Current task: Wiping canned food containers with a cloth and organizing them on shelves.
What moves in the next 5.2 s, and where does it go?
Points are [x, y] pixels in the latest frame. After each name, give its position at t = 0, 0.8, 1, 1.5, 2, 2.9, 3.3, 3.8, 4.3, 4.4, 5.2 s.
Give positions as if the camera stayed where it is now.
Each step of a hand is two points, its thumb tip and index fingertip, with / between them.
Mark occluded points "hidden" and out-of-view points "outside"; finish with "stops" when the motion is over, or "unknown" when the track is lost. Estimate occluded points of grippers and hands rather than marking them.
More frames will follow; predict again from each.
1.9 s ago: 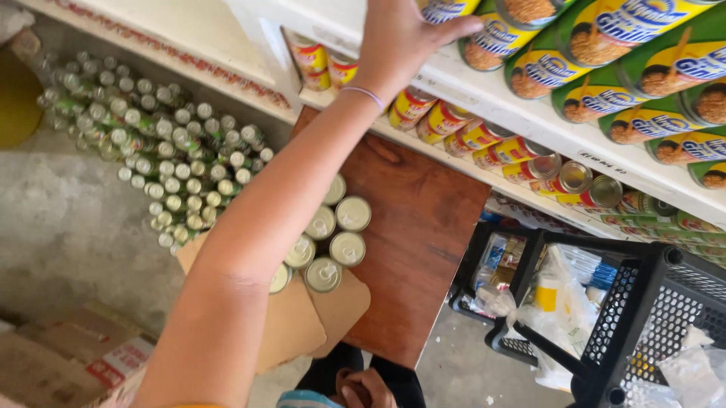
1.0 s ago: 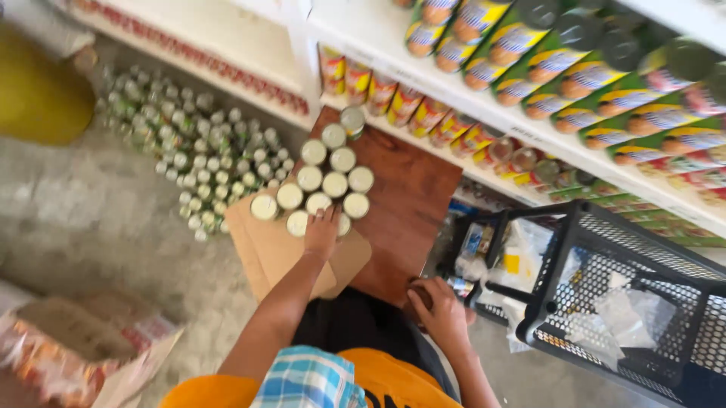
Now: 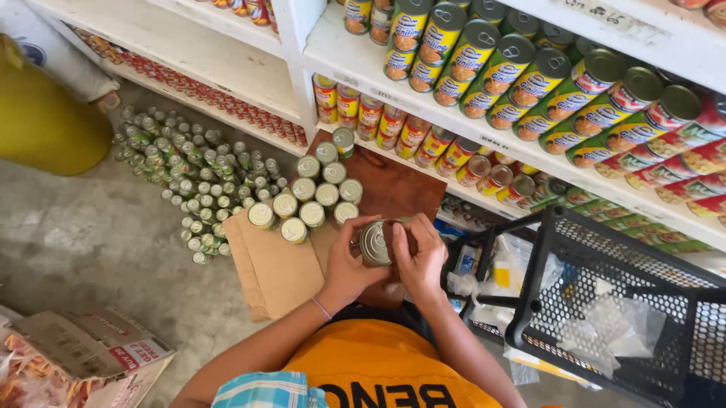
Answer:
green and yellow Giniling can: [380, 243] [362, 255] [366, 258] [356, 267] [358, 268] [362, 276] [363, 281] [370, 284] [364, 276] [361, 273] [355, 252]
brown cloth: [402, 241] [400, 258] [406, 255] [392, 256] [403, 250] [402, 261] [404, 255] [418, 270] [410, 269] [409, 281] [419, 254]
left hand: [393, 266]/[376, 221] [382, 282]/[348, 239] [380, 292]/[348, 238] [339, 256]/[361, 249] [341, 257]/[371, 261] [348, 257]/[376, 262] [345, 258]/[379, 264] [350, 259]/[393, 274] [347, 254]/[384, 263] [341, 249]/[380, 258] [331, 240]/[375, 251]
right hand: [397, 225]/[400, 230] [393, 232]/[397, 236] [406, 221]/[411, 226] [374, 243]/[380, 249] [345, 303]/[361, 300] [354, 312]/[359, 300] [354, 310]/[365, 302] [400, 267]/[409, 266] [401, 256]/[405, 258] [398, 264]/[401, 265] [356, 283]/[361, 279]

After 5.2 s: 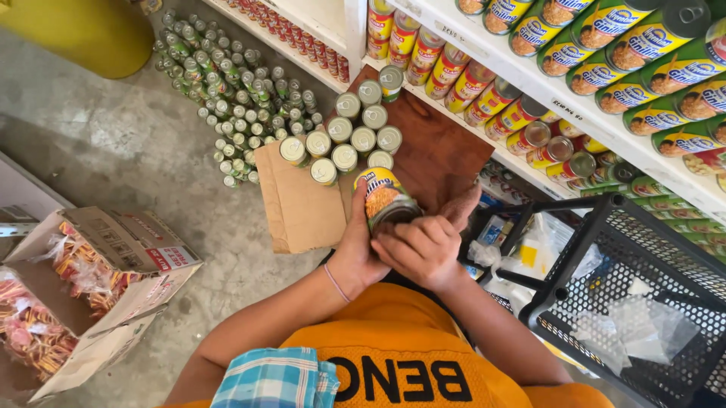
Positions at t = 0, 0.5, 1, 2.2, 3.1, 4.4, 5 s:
green and yellow Giniling can: [386, 201] [411, 237] [403, 236] [410, 256] [373, 268] [390, 256] [389, 246]
brown cloth: [456, 212] [456, 205] [455, 190] [443, 251] [383, 220] [431, 209] [414, 215]
left hand: [358, 182]/[405, 201] [386, 207]/[434, 226] [383, 203]/[423, 217] [416, 283]/[409, 224] [395, 289]/[351, 245] [399, 281]/[384, 223] [404, 282]/[396, 215]
right hand: [380, 233]/[387, 230] [439, 204]/[449, 203] [398, 244]/[409, 238] [419, 240]/[429, 241] [361, 223]/[367, 221] [409, 197]/[418, 194] [391, 256]/[408, 256]

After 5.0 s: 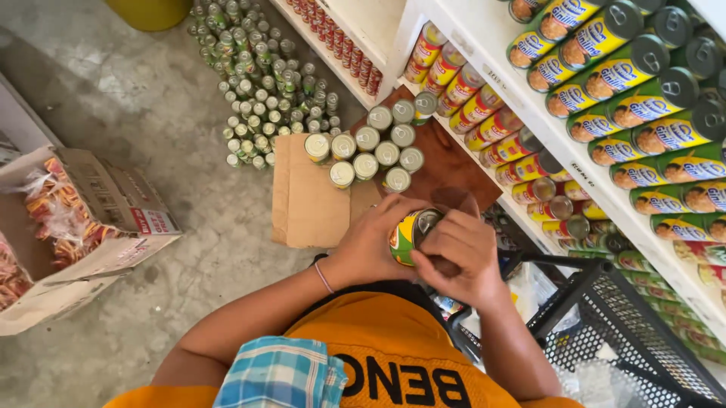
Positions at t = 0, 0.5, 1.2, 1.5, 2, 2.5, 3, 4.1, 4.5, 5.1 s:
green and yellow Giniling can: [414, 237] [407, 236] [402, 226] [397, 247] [399, 247] [409, 237] [411, 237] [404, 238] [414, 244] [401, 231]
brown cloth: [451, 210] [441, 246] [432, 218] [444, 235] [496, 270] [450, 240] [449, 210] [502, 239] [436, 248] [426, 253]
left hand: [420, 275]/[429, 208] [419, 278]/[435, 223] [408, 250]/[405, 191] [383, 220]/[414, 228] [387, 213]/[396, 187] [395, 190]/[434, 210] [402, 196]/[422, 206] [427, 267]/[421, 204] [415, 266]/[399, 217] [408, 251]/[397, 199]
right hand: [418, 245]/[437, 248] [418, 234]/[435, 238] [425, 183]/[437, 188] [446, 234]/[450, 226] [411, 201]/[427, 203] [419, 216]/[436, 216] [426, 184]/[444, 203] [414, 201]/[433, 216] [420, 161]/[427, 154] [439, 186]/[439, 197]

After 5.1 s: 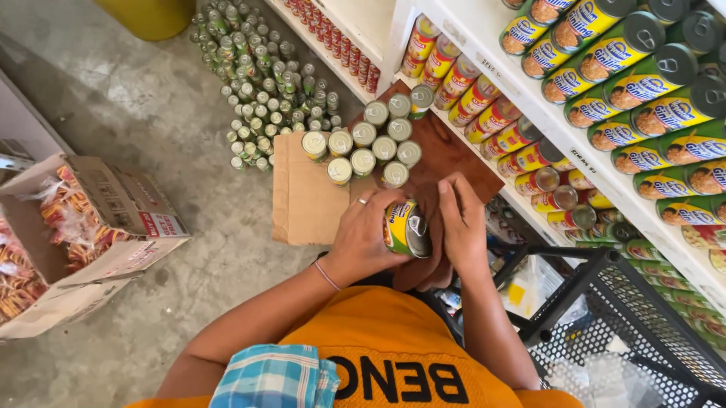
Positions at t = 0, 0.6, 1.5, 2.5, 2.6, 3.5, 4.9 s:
green and yellow Giniling can: [406, 229] [408, 242] [413, 244] [417, 242] [409, 222] [402, 205] [415, 229]
brown cloth: [432, 252] [450, 200] [465, 191] [480, 193] [483, 200] [435, 232] [458, 232]
left hand: [414, 250]/[401, 197] [390, 198]/[426, 220] [395, 193]/[438, 226] [403, 196]/[443, 224] [389, 186]/[439, 211] [379, 171]/[413, 185] [402, 196]/[424, 203]
right hand: [444, 185]/[444, 195] [437, 170]/[448, 177] [487, 157]/[487, 169] [494, 171]/[494, 187] [509, 178]/[500, 195] [438, 203]/[445, 214] [455, 197]/[469, 213]

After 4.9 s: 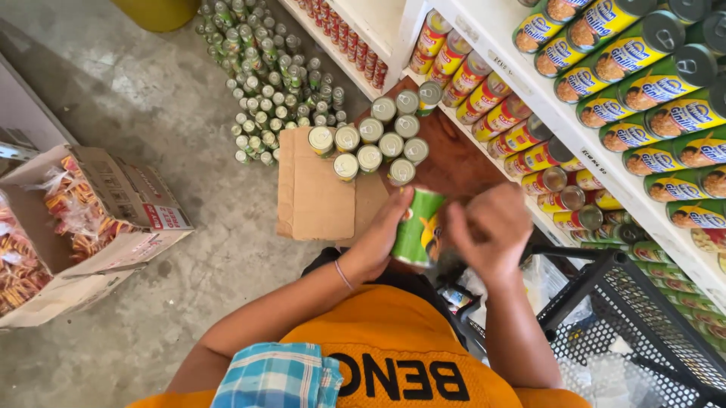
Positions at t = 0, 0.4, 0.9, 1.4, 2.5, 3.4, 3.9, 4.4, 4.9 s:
brown cloth: [463, 232] [442, 216] [475, 206] [440, 237] [455, 195] [475, 210] [456, 210] [441, 222] [464, 227]
left hand: [406, 195]/[428, 202] [397, 188]/[423, 182] [389, 181]/[421, 179] [390, 184]/[440, 210] [421, 216]/[424, 196] [411, 199]/[428, 188] [403, 205]/[426, 199] [406, 199]/[415, 181] [392, 194]/[418, 189]
right hand: [461, 197]/[475, 214] [424, 183]/[440, 202] [411, 203]/[427, 220] [410, 248]/[427, 253] [425, 230]/[439, 231] [409, 237]/[429, 251] [433, 188]/[451, 202] [416, 201]/[434, 217] [395, 240]/[413, 251]

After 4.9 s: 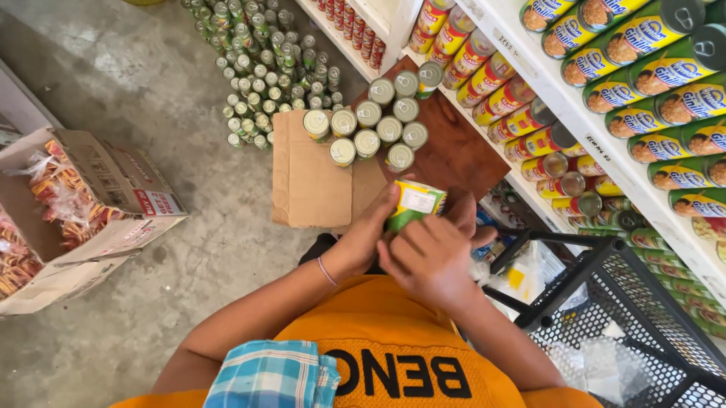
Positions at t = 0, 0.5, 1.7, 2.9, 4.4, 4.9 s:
green and yellow Giniling can: [414, 213] [412, 220] [424, 228] [423, 236] [412, 233] [408, 216]
brown cloth: [463, 218] [448, 198] [456, 218] [469, 198] [502, 268] [441, 210]
left hand: [389, 184]/[416, 179] [396, 187]/[419, 185] [406, 212]/[430, 204] [431, 246]/[428, 197] [418, 261]/[409, 190] [406, 246]/[408, 182]
right hand: [392, 232]/[411, 243] [425, 180]/[442, 192] [420, 212]/[436, 213] [447, 178]/[455, 183] [413, 195]/[427, 198] [428, 186]/[443, 201]

